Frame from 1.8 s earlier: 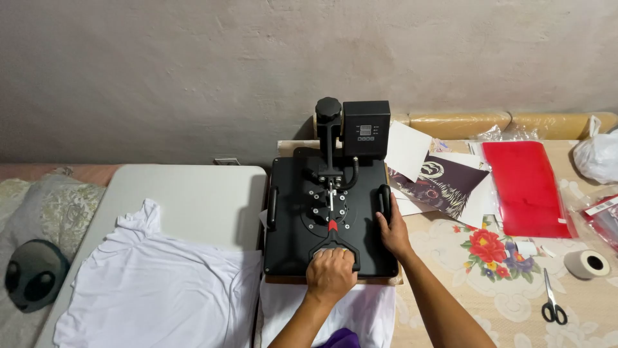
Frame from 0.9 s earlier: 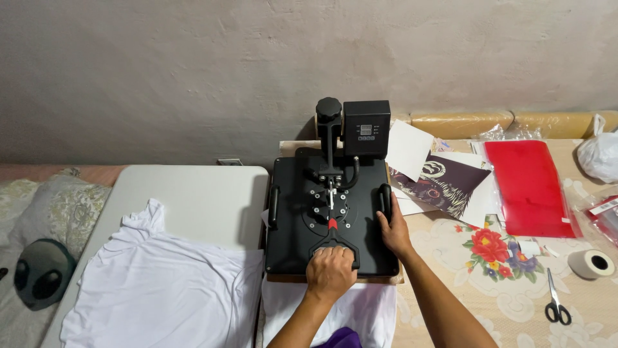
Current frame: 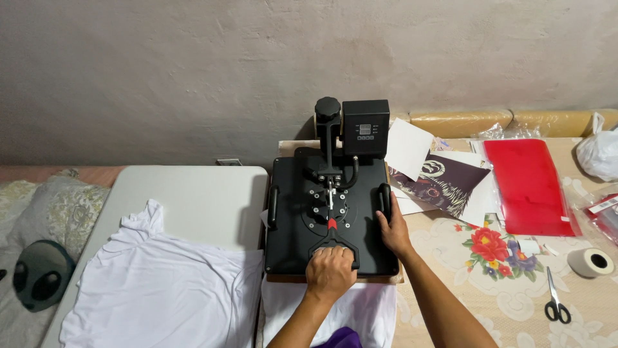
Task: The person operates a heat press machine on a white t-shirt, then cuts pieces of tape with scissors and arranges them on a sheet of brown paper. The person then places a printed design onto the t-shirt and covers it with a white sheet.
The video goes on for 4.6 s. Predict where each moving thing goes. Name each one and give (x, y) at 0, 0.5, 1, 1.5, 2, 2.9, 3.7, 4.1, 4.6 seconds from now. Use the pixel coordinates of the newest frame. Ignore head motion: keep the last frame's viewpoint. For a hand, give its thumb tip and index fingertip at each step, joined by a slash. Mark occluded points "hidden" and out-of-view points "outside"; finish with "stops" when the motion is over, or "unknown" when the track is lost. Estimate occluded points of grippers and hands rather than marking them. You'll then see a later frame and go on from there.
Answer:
left hand: (341, 265)/(343, 267) (341, 264)/(343, 267) (341, 264)/(343, 267) (341, 264)/(343, 267) (348, 266)/(344, 265) (351, 269)/(346, 267) (355, 269)/(345, 266) (349, 266)/(344, 267) (345, 266)/(343, 268)

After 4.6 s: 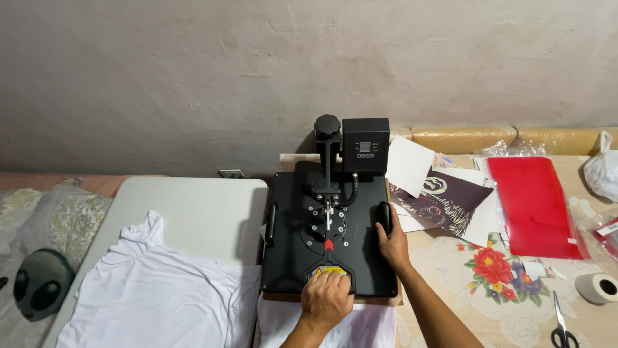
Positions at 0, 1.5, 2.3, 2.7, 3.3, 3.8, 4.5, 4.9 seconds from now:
black swing-away heat press top: (328, 226) (328, 225) (278, 204) (264, 174) stops
glossy brown sheet: (380, 301) (380, 301) (380, 301) (380, 301) (342, 246) (461, 317) (491, 329) (491, 329)
white t-shirt: (363, 327) (363, 327) (363, 327) (363, 327) (363, 327) (363, 327) (335, 285) (327, 283)
left hand: (342, 290)/(340, 292) (354, 146)/(332, 122) (296, 278)/(297, 247) (247, 223)/(249, 211) (253, 255)/(235, 246) (273, 302)/(255, 290) (274, 311)/(249, 305) (269, 300)/(265, 299)
right hand: (378, 223)/(391, 203) (379, 222)/(394, 201) (297, 270)/(299, 249) (330, 251)/(332, 244) (406, 259)/(406, 258) outside (466, 347)/(467, 336) (384, 317)/(393, 303)

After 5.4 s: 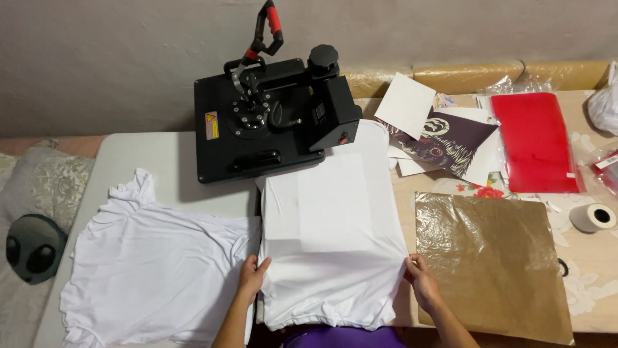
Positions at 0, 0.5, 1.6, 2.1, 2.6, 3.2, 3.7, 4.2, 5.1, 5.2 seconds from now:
white t-shirt: (328, 230) (325, 232) (330, 225) (335, 224) (357, 226) (362, 234) (343, 233) (337, 242) (335, 236) (334, 235)
left hand: (269, 256)/(260, 265) (257, 227)/(256, 224) (305, 230)/(288, 206) (279, 253)/(251, 245) (396, 322)/(375, 304) (384, 343)/(374, 339) (289, 324)/(273, 314) (266, 342)/(268, 339) (265, 336)/(262, 331) (267, 334)/(264, 328)
right hand: (406, 259)/(409, 263) (405, 257)/(405, 263) (361, 237)/(379, 210) (384, 258)/(393, 240) (398, 300)/(389, 288) (402, 320)/(393, 313) (409, 319)/(410, 308) (421, 329)/(426, 331) (415, 331)/(419, 333) (419, 337)/(423, 338)

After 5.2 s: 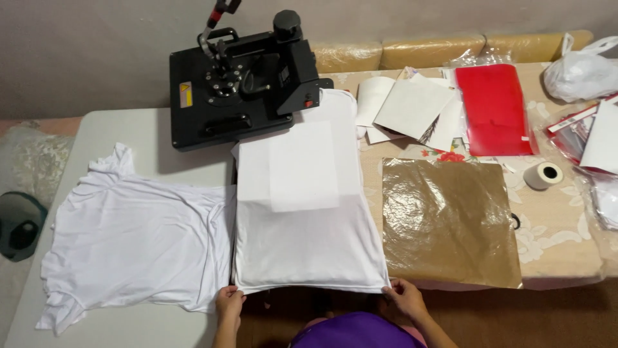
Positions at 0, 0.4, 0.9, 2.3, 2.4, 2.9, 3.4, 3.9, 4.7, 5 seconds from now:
white t-shirt: (304, 196) (286, 200) (314, 178) stops
black-handled scissors: (515, 221) (515, 221) (515, 221) (575, 230) (572, 232) (582, 240) (605, 246) outside outside outside
narrow white tape strip: hidden hidden hidden hidden hidden hidden (514, 164) (580, 188) (609, 200) (564, 202)
left hand: (241, 292)/(238, 287) (263, 290)/(245, 286) (421, 272)/(416, 261) (495, 170)/(505, 158) (494, 171)/(497, 170) (495, 179)/(494, 170) (515, 162)/(512, 164) (583, 197)/(574, 191) (610, 205)/(597, 202) (567, 202)/(559, 199)
right hand: (383, 289)/(387, 291) (469, 262)/(469, 264) (526, 206)/(529, 194) (545, 249)/(550, 237) (546, 254)/(550, 240) (567, 264)/(564, 255) (578, 275)/(568, 257) (599, 245)/(583, 223) (593, 240)/(586, 225) (567, 232)/(565, 225)

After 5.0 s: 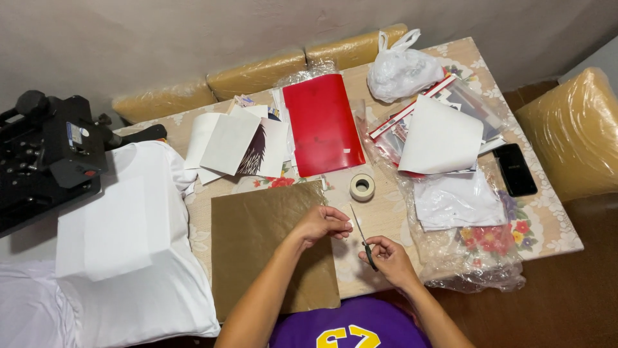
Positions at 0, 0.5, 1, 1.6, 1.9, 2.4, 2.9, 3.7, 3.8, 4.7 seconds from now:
glossy brown sheet: (271, 249) (271, 249) (271, 249) (271, 249) (271, 249) (271, 249) (271, 249) (272, 246) (272, 246) (257, 247)
black-handled scissors: (365, 244) (363, 239) (391, 234) (385, 223) stops
narrow white tape strip: (351, 225) (338, 228) (346, 228) hidden hidden hidden hidden hidden hidden hidden
left hand: (350, 226)/(348, 222) (340, 226)/(339, 225) (346, 227)/(344, 222) (338, 220)/(338, 213) (317, 233)/(317, 229) (325, 233)/(325, 229) (327, 227)/(322, 215) (314, 221)/(312, 208) (304, 219)/(302, 206) (314, 216)/(314, 208)
right hand: (360, 254)/(364, 246) (362, 254)/(367, 243) (384, 248)/(394, 242) (365, 244)/(366, 237) (358, 243)/(360, 235) (347, 224)/(351, 215) (347, 225)/(349, 217) (347, 224)/(351, 219) (347, 224)/(351, 219) (349, 226)/(346, 225)

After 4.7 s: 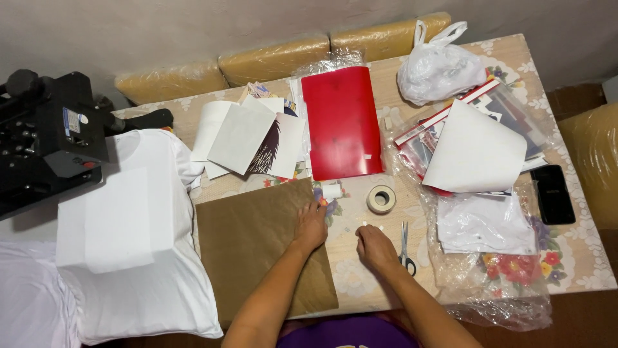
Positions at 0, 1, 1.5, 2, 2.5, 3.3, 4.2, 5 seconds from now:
black-handled scissors: (405, 252) (403, 250) (400, 248) (399, 257) (401, 257) (404, 269) (407, 277) (396, 272)
small white rectangular tape piece: (331, 191) (331, 191) (331, 191) (331, 189) (317, 201) (342, 230) hidden (353, 206)
left hand: (324, 223)/(325, 214) (327, 196)/(324, 184) (329, 197)/(327, 183) (331, 194)/(326, 180) (320, 204)/(316, 201) (345, 233)/(343, 228) (342, 244)/(345, 247) (357, 204)/(361, 198)
right hand: (361, 240)/(358, 237) (401, 258)/(396, 254) (392, 250)/(390, 244) (400, 235)/(408, 214) (406, 273)/(410, 267) (409, 286)/(412, 271) (396, 290)/(403, 277) (387, 282)/(392, 273)

